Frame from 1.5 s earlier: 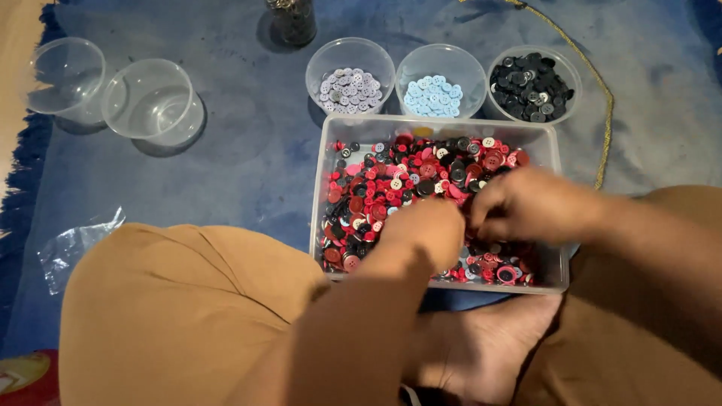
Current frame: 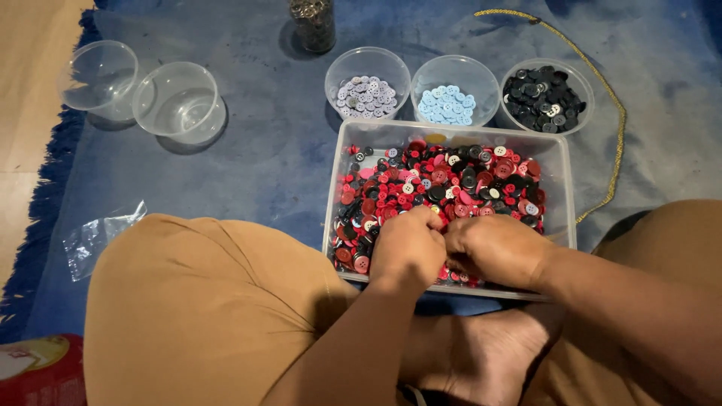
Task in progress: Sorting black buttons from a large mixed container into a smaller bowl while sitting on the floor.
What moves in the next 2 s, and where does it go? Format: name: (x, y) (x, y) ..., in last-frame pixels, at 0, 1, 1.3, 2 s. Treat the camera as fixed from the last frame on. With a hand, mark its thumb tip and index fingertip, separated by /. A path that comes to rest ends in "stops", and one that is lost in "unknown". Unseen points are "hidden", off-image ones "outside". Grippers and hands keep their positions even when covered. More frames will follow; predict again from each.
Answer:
light blue button: hidden (460, 253) (460, 253) (460, 230)
left hand: (433, 233)/(444, 229) (428, 241)/(437, 229) (419, 256)/(426, 251) (443, 234)/(450, 239)
right hand: (453, 265)/(460, 262) (540, 145)/(531, 140) (557, 128)/(552, 114) (476, 241)/(474, 237)

